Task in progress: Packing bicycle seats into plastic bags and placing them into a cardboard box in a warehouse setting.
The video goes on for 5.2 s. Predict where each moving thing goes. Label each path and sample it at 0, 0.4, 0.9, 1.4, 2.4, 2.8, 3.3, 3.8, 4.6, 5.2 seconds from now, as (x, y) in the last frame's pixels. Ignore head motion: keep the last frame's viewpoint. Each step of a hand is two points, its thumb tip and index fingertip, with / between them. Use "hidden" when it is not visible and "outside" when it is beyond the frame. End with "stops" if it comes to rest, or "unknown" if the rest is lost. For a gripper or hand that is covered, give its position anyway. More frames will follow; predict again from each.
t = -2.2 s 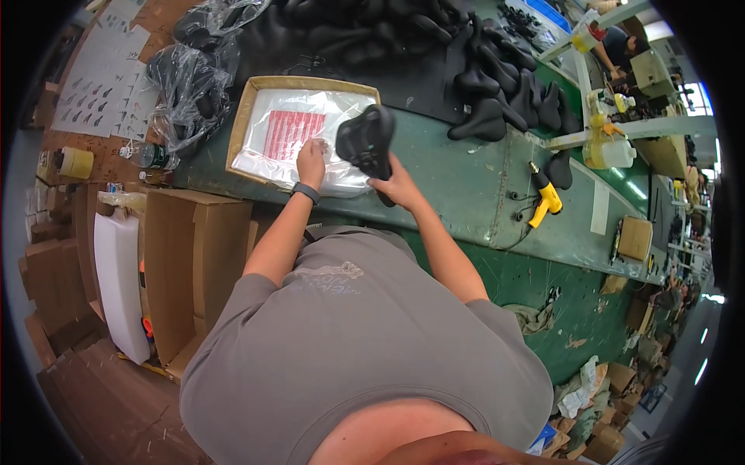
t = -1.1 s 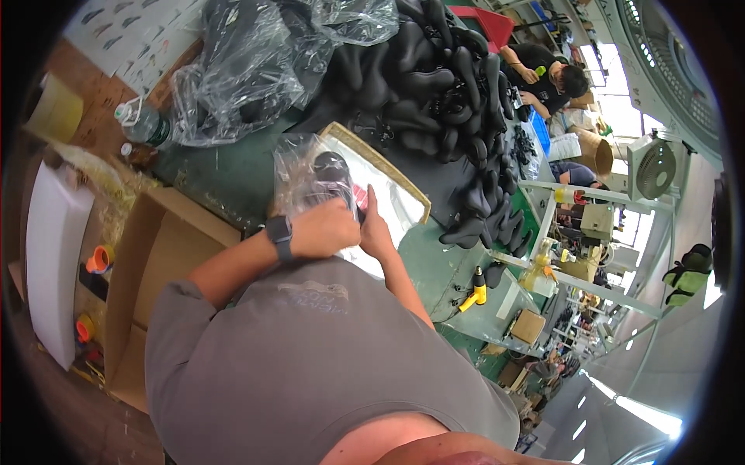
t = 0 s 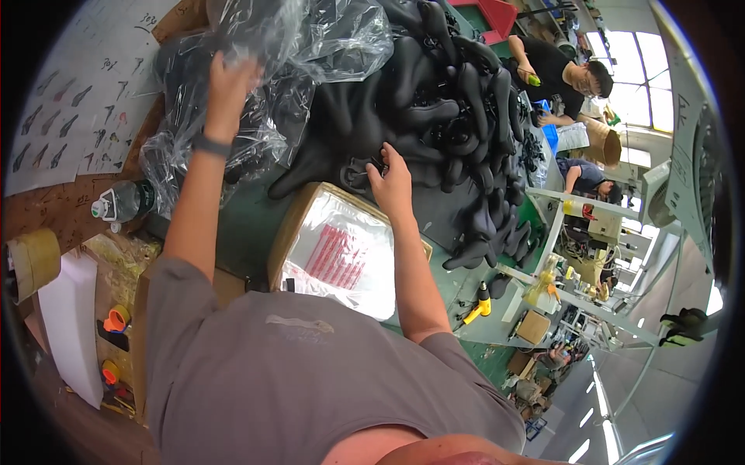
black bicycle seat: hidden (345, 102) (418, 293) (399, 311) (374, 266) (406, 265) (233, 209) (224, 228) stops
clear plastic bag: hidden hidden (351, 263) (341, 251) (360, 273) (416, 283) (235, 212) (227, 229) (221, 227) (221, 227)
black bicycle seat: (361, 174) (361, 174) (361, 174) (361, 174) (361, 174) (361, 174) (361, 174) (352, 173) (444, 310) (419, 303)
left hand: (253, 62)/(243, 52) (293, 252)/(288, 235) (345, 264)/(339, 259) (386, 274)/(380, 270) (382, 288)/(380, 282) (353, 331)/(354, 337) (236, 258)/(219, 242) (232, 239)/(215, 219) (391, 274)/(385, 266) (379, 265)/(374, 263)
right hand: (369, 163)/(386, 140) (327, 129)/(356, 88) (409, 344)/(399, 326) (387, 331)/(403, 325) (389, 302)/(400, 279) (404, 304)/(404, 293) (386, 212)/(396, 193) (367, 201)/(372, 182) (414, 331)/(429, 324) (406, 325)/(412, 316)

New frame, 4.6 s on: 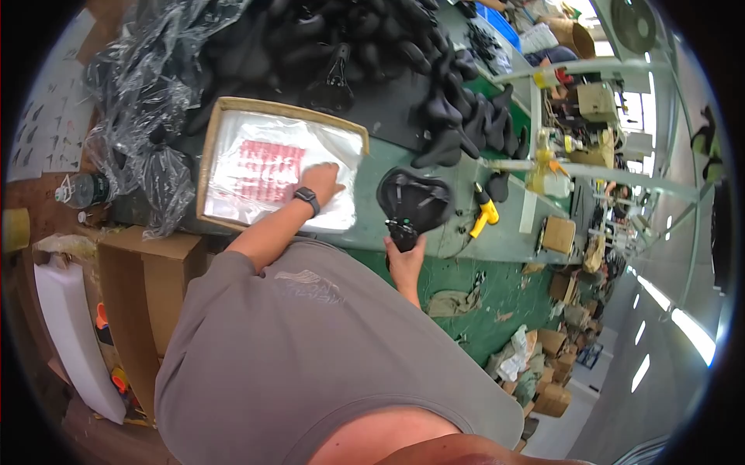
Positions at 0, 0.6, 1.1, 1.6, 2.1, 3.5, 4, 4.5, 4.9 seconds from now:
black bicycle seat: (413, 203) (389, 211) (320, 181) (349, 181) (325, 126) (143, 188) (146, 181) (154, 192) (154, 192)
clear plastic bag: (283, 172) (275, 167) (282, 167) (267, 161) (245, 177) (150, 189) (146, 184) (152, 197) (152, 197)
black bicycle seat: (238, 55) (238, 55) (238, 55) (238, 55) (238, 55) (238, 55) (348, 63) (385, 238) (384, 243)
left hand: (342, 183)/(331, 177) (323, 176)/(320, 178) (292, 164)/(295, 160) (237, 165)/(246, 162) (170, 174)/(178, 172) (151, 197)/(135, 199) (162, 172)/(135, 163) (340, 182)/(329, 179) (333, 167)/(330, 166)
right hand: (385, 239)/(404, 228) (380, 239)/(387, 228) (349, 209)/(342, 178) (349, 236)/(337, 211) (318, 193)/(311, 175) (217, 120)/(213, 112) (419, 107)/(406, 78) (398, 248)/(409, 250) (390, 256)/(395, 254)

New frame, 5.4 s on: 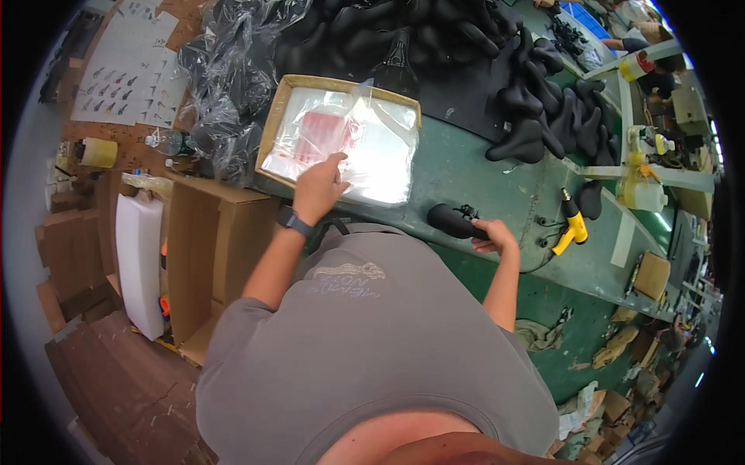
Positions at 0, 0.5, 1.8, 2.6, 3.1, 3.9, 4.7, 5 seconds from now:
black bicycle seat: (456, 222) (445, 231) (364, 144) (300, 107) (178, 80) hidden hidden hidden
clear plastic bag: (332, 137) (343, 139) (263, 119) (295, 90) (178, 75) hidden hidden hidden
black bicycle seat: (396, 66) (396, 66) (396, 66) (396, 66) (396, 66) (464, 140) (450, 178) (392, 136)
clear plastic bag: hidden hidden hidden (345, 71) (331, 131) (342, 139) (351, 150) (340, 159)
left hand: (344, 183)/(341, 164) (372, 164)/(362, 154) (277, 161)/(281, 162) (297, 135)/(283, 95) (166, 100)/(174, 93) (346, 170)/(353, 147) (377, 149)/(377, 155) (328, 160)/(336, 162)
right hand: (473, 221)/(474, 231) (446, 237)/(443, 241) (347, 184)/(373, 126) (299, 144)/(342, 93) (383, 98)/(393, 83) (471, 165)/(474, 166) (429, 217)/(436, 196) (391, 183)/(387, 167)

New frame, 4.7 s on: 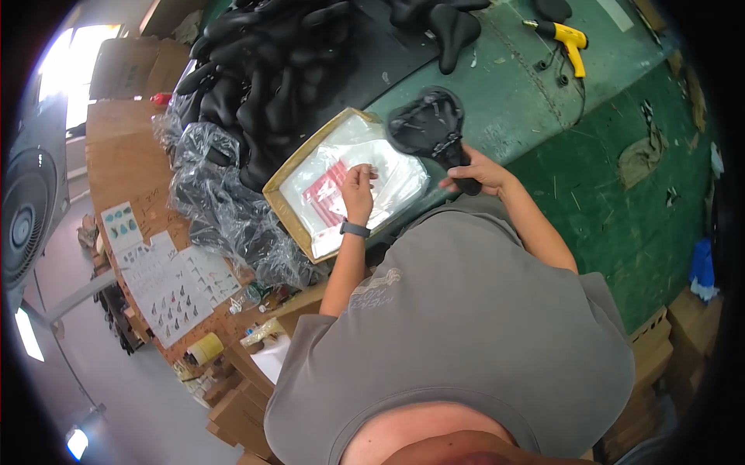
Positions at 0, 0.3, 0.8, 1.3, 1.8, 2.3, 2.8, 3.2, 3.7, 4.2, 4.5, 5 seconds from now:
black bicycle seat: (431, 130) (356, 156) (339, 215) (227, 224) (223, 242) (225, 260) hidden hidden hidden hidden hidden hidden
clear plastic bag: (355, 186) (349, 204) (296, 228) (225, 217) (221, 240) (224, 258) hidden hidden hidden hidden hidden hidden
black bicycle seat: hidden hidden hidden hidden (259, 154) (270, 151) (418, 117) (498, 173) (436, 136) (372, 166) (300, 161) (216, 253)
clear plastic bag: hidden hidden hidden hidden hidden hidden (326, 195) (346, 188) (345, 186) (314, 224) (292, 178) (211, 253)
left hand: (368, 167)/(374, 169) (341, 215)/(347, 210) (294, 240)/(299, 236) (256, 242)/(256, 226) (252, 254)/(247, 258) (276, 235)/(272, 231) (353, 177)/(352, 175) (396, 147)/(386, 150) (369, 158)/(374, 157) (344, 230)/(346, 225) (314, 240)/(322, 229) (238, 249)/(240, 246)
right hand: (451, 173)/(443, 150) (391, 186)/(381, 176) (386, 214)/(348, 177) (301, 254)/(274, 238) (247, 144)/(245, 126) (262, 139)/(265, 122) (445, 132)/(465, 119) (512, 193)/(519, 192) (451, 170)/(451, 152) (409, 186)/(393, 151) (342, 185)/(343, 177) (297, 172)/(290, 160)

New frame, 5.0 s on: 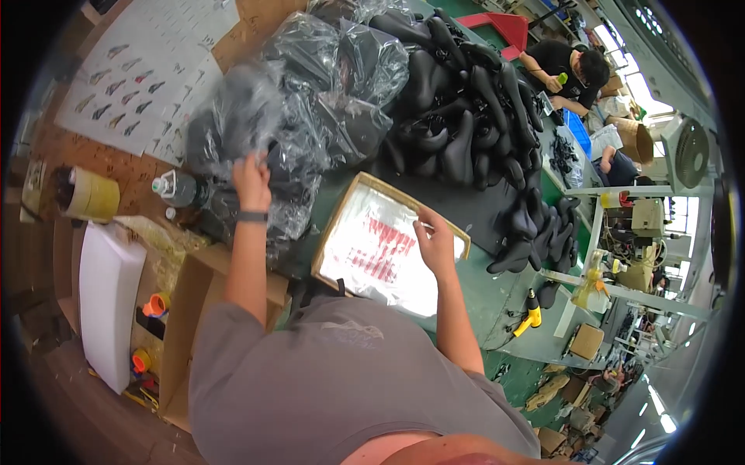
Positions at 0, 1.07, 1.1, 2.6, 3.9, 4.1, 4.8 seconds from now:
black bicycle seat: (239, 119) (251, 136) (251, 136) hidden hidden hidden hidden
clear plastic bag: (239, 114) (252, 133) (252, 133) hidden hidden hidden hidden
black bicycle seat: hidden (472, 250) (475, 266) (431, 278) hidden hidden hidden
clear plastic bag: (378, 246) (378, 246) (378, 246) (421, 271) hidden hidden hidden
left hand: (257, 151)/(254, 147) (358, 239)/(354, 218) (370, 242)/(369, 226) (410, 324)/(414, 324) (339, 263)/(336, 248) (340, 263)/(334, 249) (324, 258)/(322, 245)
right hand: (416, 223)/(421, 208) (475, 297)/(455, 270) (466, 313)/(454, 289) (430, 307)/(442, 291) (376, 333)/(382, 310) (373, 317)/(375, 293) (370, 291)/(365, 266)

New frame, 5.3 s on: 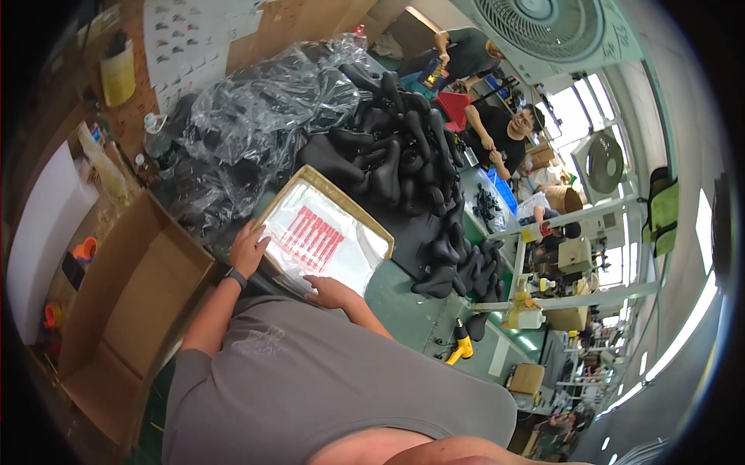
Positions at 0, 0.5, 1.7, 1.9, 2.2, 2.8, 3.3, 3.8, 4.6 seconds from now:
black bicycle seat: (326, 160) (326, 160) (326, 160) (326, 160) (326, 160) (326, 160) (326, 160) (322, 160) (406, 269)
left hand: (267, 240)/(263, 227) (271, 247)/(266, 231) (280, 250)/(272, 231) (278, 248)/(270, 229) (280, 250)/(273, 231) (275, 250)/(270, 231) (269, 254)/(263, 234) (329, 263)/(323, 261) (351, 277)/(347, 277)
right hand: (306, 297)/(305, 276) (277, 279)/(283, 260) (287, 270)/(294, 271) (287, 270)/(293, 271) (288, 270)/(296, 270) (285, 274)/(295, 271) (351, 205)/(359, 196) (341, 188)/(347, 172) (388, 292)/(389, 293)

